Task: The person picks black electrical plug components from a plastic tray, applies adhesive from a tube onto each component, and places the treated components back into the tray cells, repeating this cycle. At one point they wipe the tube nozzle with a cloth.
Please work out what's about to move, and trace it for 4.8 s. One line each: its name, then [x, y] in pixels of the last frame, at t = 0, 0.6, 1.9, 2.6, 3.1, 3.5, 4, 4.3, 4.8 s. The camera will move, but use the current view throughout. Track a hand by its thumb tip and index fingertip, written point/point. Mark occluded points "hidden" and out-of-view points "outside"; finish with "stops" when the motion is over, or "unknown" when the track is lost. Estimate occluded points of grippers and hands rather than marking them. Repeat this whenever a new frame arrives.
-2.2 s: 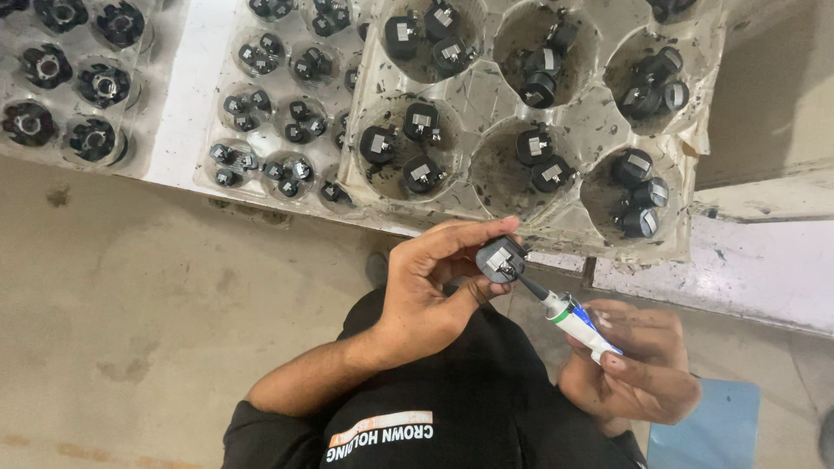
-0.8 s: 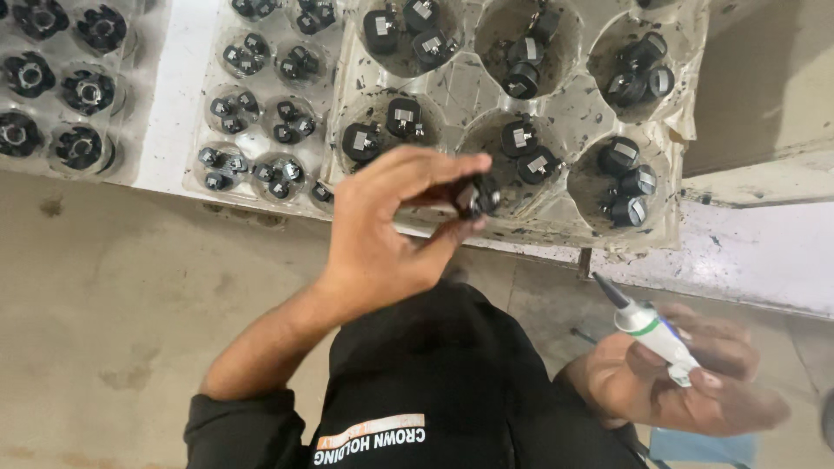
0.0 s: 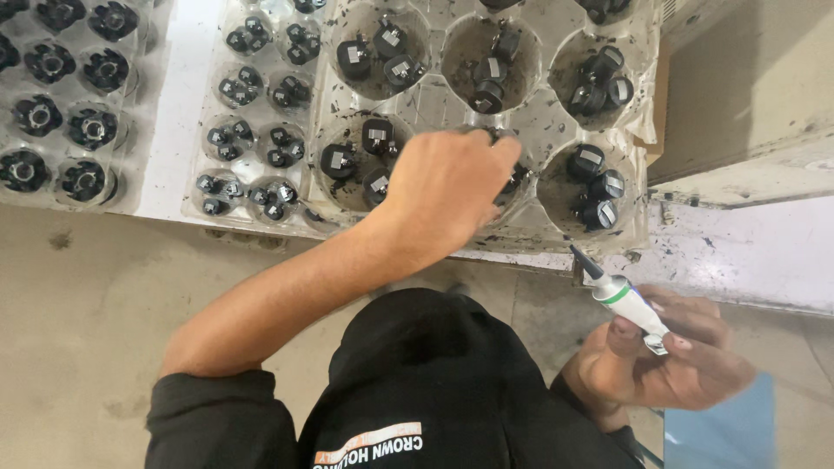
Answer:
white adhesive tube with dark nozzle: [625, 304] [648, 312] [529, 314] [528, 316] [544, 322] [544, 318] [559, 307] [625, 315] [638, 313]
round black plug component: [513, 177] [528, 203] [451, 261] [450, 257] [468, 279] [471, 282] [464, 271] [490, 196] [493, 201]
left hand: [489, 205]/[482, 170] [503, 229]/[529, 185] [447, 281]/[442, 229] [445, 280]/[442, 226] [456, 305]/[464, 249] [452, 305]/[470, 257] [457, 287]/[464, 237] [466, 218]/[491, 178] [495, 192]/[498, 153]
right hand: [630, 315]/[689, 337] [656, 320]/[695, 346] [527, 314]/[565, 331] [526, 328]/[563, 333] [553, 320]/[600, 342] [545, 318]/[583, 336] [567, 306]/[618, 333] [625, 318]/[681, 354] [639, 313]/[697, 351]

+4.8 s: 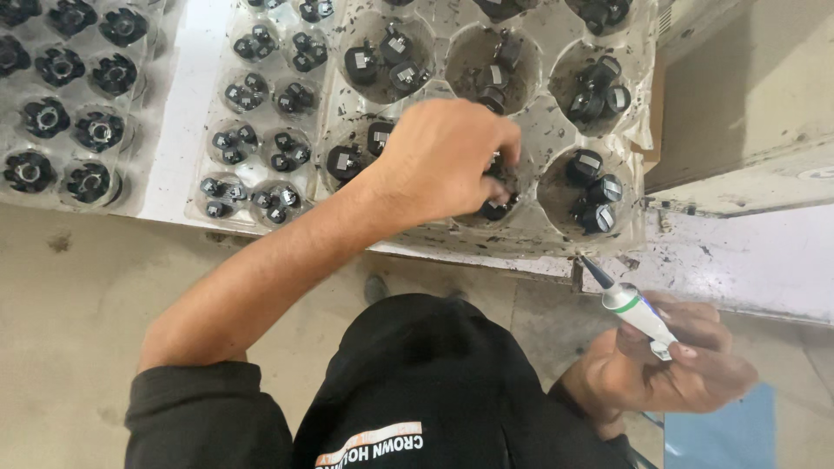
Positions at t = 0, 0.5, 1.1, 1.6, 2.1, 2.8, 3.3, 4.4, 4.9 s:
white adhesive tube with dark nozzle: [636, 311] [628, 303] [574, 308] [550, 295] [544, 296] [565, 293] [579, 293] [556, 294] [618, 302]
round black plug component: hidden hidden [475, 242] [467, 238] [469, 240] [479, 245] [499, 244] [488, 260] [476, 241]
left hand: [497, 194]/[500, 156] [509, 151]/[521, 106] [487, 266]/[487, 204] [460, 255]/[471, 206] [453, 257]/[474, 209] [478, 265]/[482, 215] [483, 265]/[494, 225] [465, 275]/[489, 239] [473, 251]/[480, 209]
right hand: [637, 311]/[694, 348] [628, 308]/[682, 338] [572, 301]/[629, 332] [546, 287]/[595, 315] [545, 295]/[587, 315] [571, 295]/[622, 317] [581, 301]/[602, 303] [557, 288]/[608, 314] [613, 298]/[672, 326]

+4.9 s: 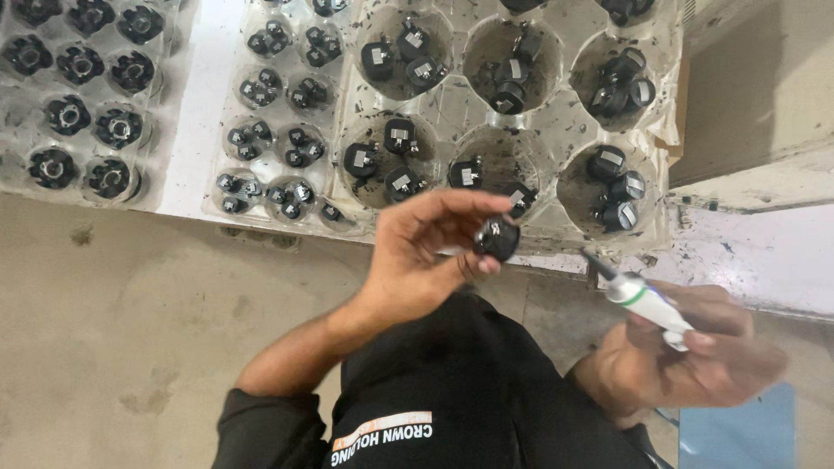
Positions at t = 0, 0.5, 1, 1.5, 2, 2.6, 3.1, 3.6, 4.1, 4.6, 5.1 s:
white adhesive tube with dark nozzle: [644, 302] [633, 316] [622, 317] [589, 312] [551, 306] [489, 295] [410, 289] [390, 293] [386, 293] [396, 287] [396, 280]
round black plug component: [496, 238] [504, 131] [494, 154] stops
round black plug component: [526, 46] [526, 46] hidden hidden hidden [375, 195] [344, 232] [338, 239] [339, 238] [359, 250] [357, 250]
left hand: [493, 249]/[501, 206] [486, 126]/[504, 121] [470, 133]/[518, 143] [477, 53]/[495, 58] [479, 53]/[508, 47] [360, 203]/[338, 160] [317, 246]/[313, 196] [316, 258]/[311, 206] [319, 257]/[311, 206] [324, 267]/[340, 224] [313, 262]/[340, 227]
right hand: [639, 298]/[701, 328] [642, 323]/[697, 350] [623, 326]/[668, 357] [584, 320]/[626, 355] [548, 313]/[589, 345] [486, 291]/[528, 325] [411, 277]/[445, 310] [399, 291]/[415, 314] [388, 302]/[411, 311] [401, 279]/[435, 308] [406, 280]/[428, 303]

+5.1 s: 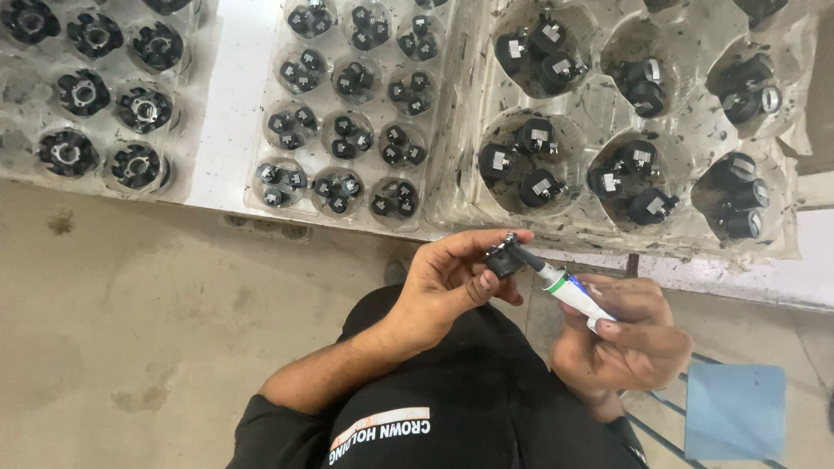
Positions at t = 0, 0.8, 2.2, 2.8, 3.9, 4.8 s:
white adhesive tube with dark nozzle: [571, 293] [690, 326] outside outside [764, 319] [740, 334]
round black plug component: [504, 258] [574, 159] [625, 44] stops
round black plug component: [646, 99] [646, 99] [646, 99] [646, 99] [683, 277] [680, 280]
left hand: [492, 275]/[512, 237] [563, 186]/[604, 129] [626, 47]/[654, 34] [673, 59]/[685, 32] [693, 293]/[673, 258] [673, 299]/[704, 254]
right hand: [579, 293]/[623, 319] [691, 334]/[745, 363] outside outside [757, 316]/outside [732, 335]/[790, 356]

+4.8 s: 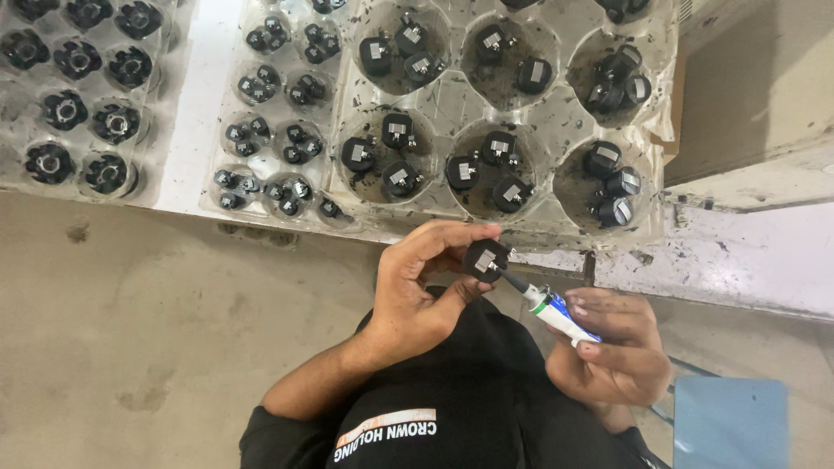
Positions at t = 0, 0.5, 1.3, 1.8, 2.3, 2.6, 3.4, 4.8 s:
white adhesive tube with dark nozzle: [558, 314] [557, 316] [567, 306] [566, 309] [565, 310] [636, 322] [652, 307] [574, 307]
round black plug component: [486, 259] [487, 260] [494, 262] [502, 271] [497, 275] [507, 167] hidden [496, 80]
round black plug component: [533, 74] [533, 74] [533, 74] [533, 74] [533, 74] [533, 74] [533, 74] [502, 254]
left hand: [481, 278]/[491, 232] [485, 280]/[492, 233] [492, 281]/[500, 236] [487, 288]/[505, 251] [481, 286]/[506, 256] [504, 194]/[510, 140] [523, 91]/[533, 47] [495, 269]/[505, 223]
right hand: [555, 316]/[594, 334] [548, 344]/[587, 339] [569, 308]/[610, 328] [566, 310]/[608, 332] [573, 313]/[616, 334] [632, 328]/[691, 355] [650, 315]/[700, 336] [567, 302]/[618, 325]

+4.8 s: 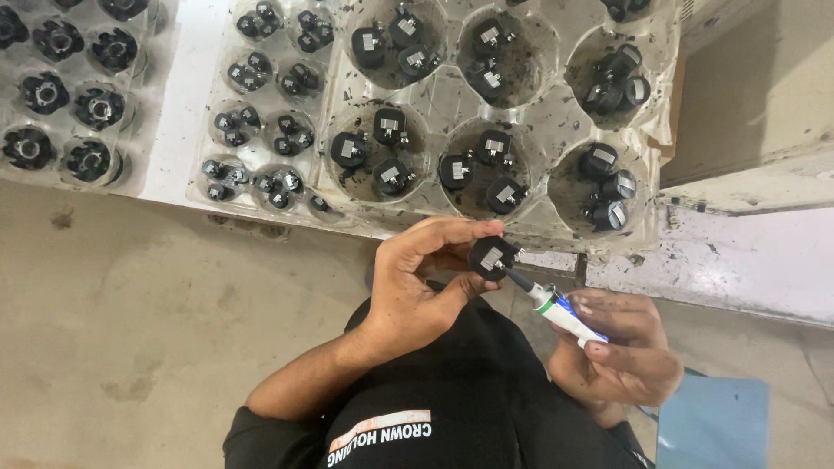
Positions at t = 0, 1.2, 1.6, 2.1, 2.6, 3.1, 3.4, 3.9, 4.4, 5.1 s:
white adhesive tube with dark nozzle: [562, 315] [573, 326] [572, 319] [569, 312] [644, 328] [620, 323] [607, 316] [558, 278] [523, 263] [591, 339]
round black plug component: [491, 258] [505, 283] [502, 279] [502, 277] [530, 63] [522, 62] stops
left hand: [483, 275]/[494, 228] [495, 303]/[508, 258] [489, 299]/[504, 255] [491, 293]/[509, 255] [528, 91]/[533, 38] [511, 75]/[512, 58] [492, 172]/[501, 152] [417, 324]/[418, 306] [402, 336]/[419, 323] [422, 346]/[426, 327]
right hand: [555, 310]/[605, 335] [573, 320]/[622, 352] [572, 313]/[616, 343] [580, 309]/[628, 338] [646, 332]/[707, 365] [622, 328]/[675, 361] [604, 322]/[650, 354] [550, 283]/[573, 295] [506, 284]/[516, 269] [586, 344]/[620, 377]

